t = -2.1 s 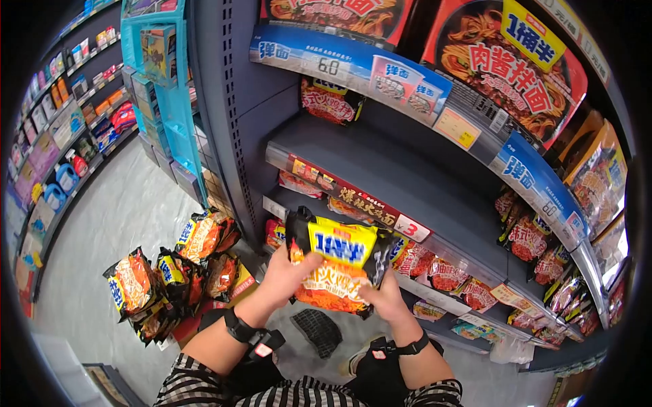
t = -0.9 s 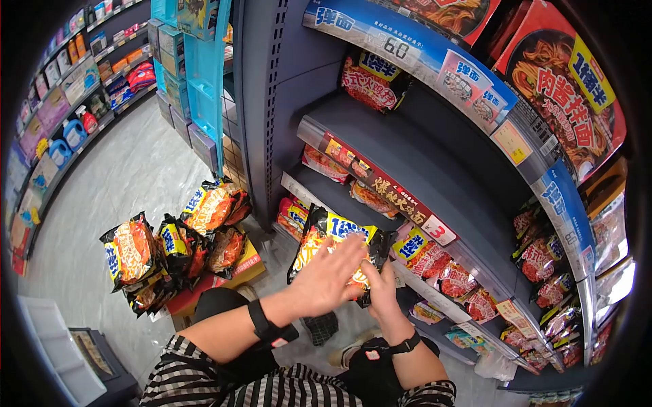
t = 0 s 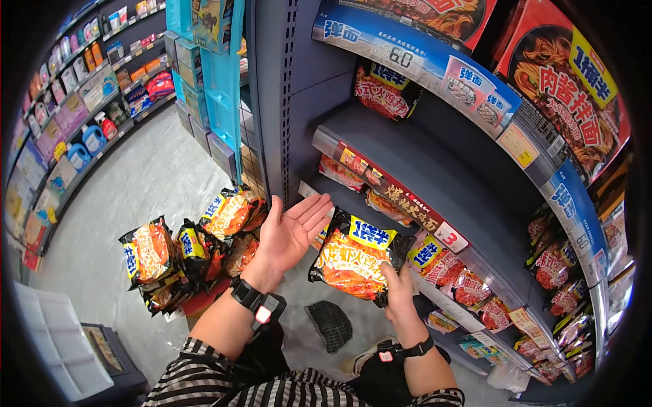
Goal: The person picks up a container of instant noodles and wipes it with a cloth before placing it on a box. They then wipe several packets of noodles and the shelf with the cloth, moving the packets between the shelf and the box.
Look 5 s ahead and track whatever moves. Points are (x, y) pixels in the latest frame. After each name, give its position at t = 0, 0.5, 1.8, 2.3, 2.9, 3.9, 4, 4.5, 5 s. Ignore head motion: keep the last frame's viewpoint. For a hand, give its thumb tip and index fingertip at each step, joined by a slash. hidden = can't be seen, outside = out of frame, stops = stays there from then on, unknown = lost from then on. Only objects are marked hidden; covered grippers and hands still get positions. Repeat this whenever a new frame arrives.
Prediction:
black and orange noodle packet: (358, 257) (353, 260) (365, 95) stops
left hand: (279, 194)/(320, 196) (279, 194)/(313, 191) (256, 186)/(302, 181) (274, 188)/(310, 193) (291, 196)/(311, 205) (133, 243)/(116, 241) (137, 249)/(127, 254) (144, 245)/(142, 255) (148, 245)/(149, 253)
right hand: (383, 265)/(387, 249) (377, 267)/(383, 250) (384, 106)/(399, 94) (383, 106)/(400, 103) (318, 138)/(319, 128) (325, 285)/(323, 277) (324, 285)/(323, 275) (332, 286)/(332, 275) (331, 287)/(331, 275)

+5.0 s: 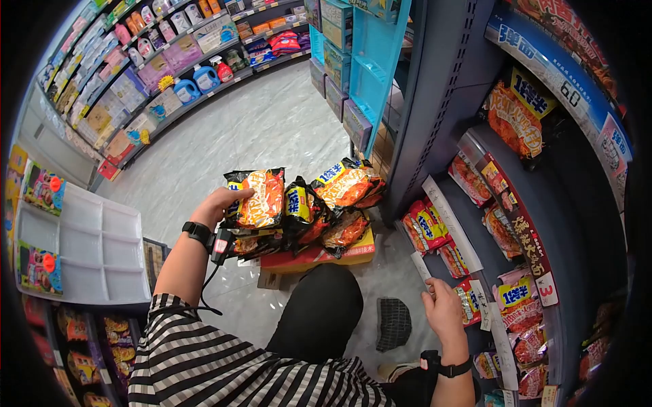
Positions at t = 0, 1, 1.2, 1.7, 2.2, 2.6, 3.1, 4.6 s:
black and orange noodle packet: (255, 198) (406, 280) (425, 288) (444, 272) (436, 245) (440, 246) (443, 243) (443, 262)
gray checked cloth: (393, 323) (393, 323) (393, 323) (393, 323) (393, 323) (391, 331) (398, 322) (452, 288)
left hand: (251, 191)/(248, 198) (409, 263)/(402, 242) (444, 268)/(437, 252) (429, 285)/(432, 262) (422, 240)/(428, 237) (435, 240)/(436, 236) (439, 244)/(436, 228) (441, 276)/(439, 259)
right hand: (425, 295)/(429, 283) (467, 295)/(465, 252) (467, 295)/(468, 265) (470, 296)/(480, 269) (411, 312)/(418, 296) (394, 332)/(412, 327) (405, 319)/(409, 313) (432, 315)/(450, 298)

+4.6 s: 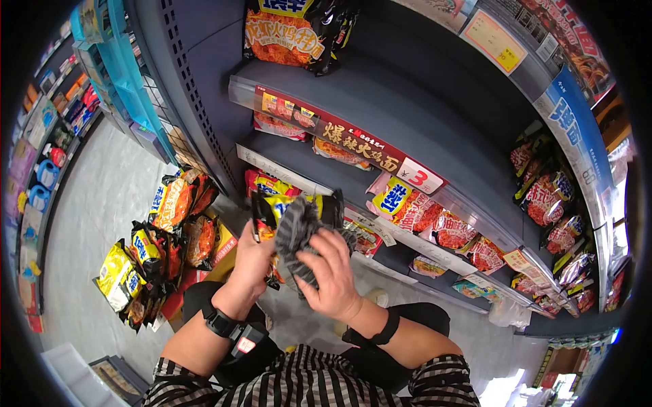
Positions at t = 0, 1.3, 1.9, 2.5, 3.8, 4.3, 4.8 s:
black and orange noodle packet: (280, 219) (288, 235) (285, 221) (280, 229) (270, 229) (308, 229) (292, 245)
gray checked cloth: (302, 239) (267, 294) (247, 310) (247, 319) (223, 302) (165, 287) (283, 222)
left hand: (284, 234)/(275, 218) (257, 226)/(256, 214) (250, 218)/(244, 207) (250, 233)/(239, 213) (250, 228)/(256, 212) (292, 252)/(298, 229) (283, 251)/(286, 227)
right hand: (300, 277)/(302, 252) (320, 247)/(322, 224) (322, 241)/(320, 220) (320, 244)/(312, 232) (309, 244)/(317, 211) (301, 279)/(281, 249) (339, 232)/(360, 195)

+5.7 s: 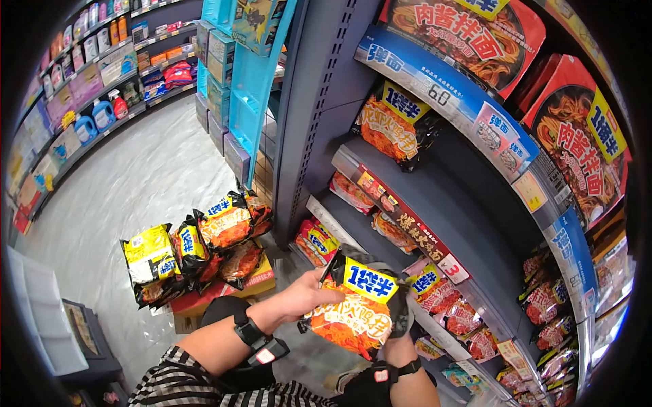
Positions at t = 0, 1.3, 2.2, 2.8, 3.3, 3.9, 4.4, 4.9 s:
black and orange noodle packet: (357, 303) (337, 260) (346, 277) (332, 243) (335, 254) (392, 128) (384, 127) (384, 127)
gray checked cloth: (400, 310) (309, 325) (347, 341) (366, 320) (345, 325) (388, 195) (382, 251) (354, 325)
left hand: (347, 296)/(353, 279) (316, 248)/(318, 245) (323, 268)/(329, 255) (310, 260)/(316, 242) (313, 260)/(318, 239) (319, 261)/(323, 253) (301, 246)/(304, 236) (238, 221)/(222, 186)
right hand: (391, 286)/(375, 274) (323, 348)/(321, 332) (361, 315)/(358, 306) (379, 293)/(386, 269) (350, 297)/(359, 275) (405, 160)/(406, 170) (408, 213)/(417, 199) (373, 297)/(371, 291)

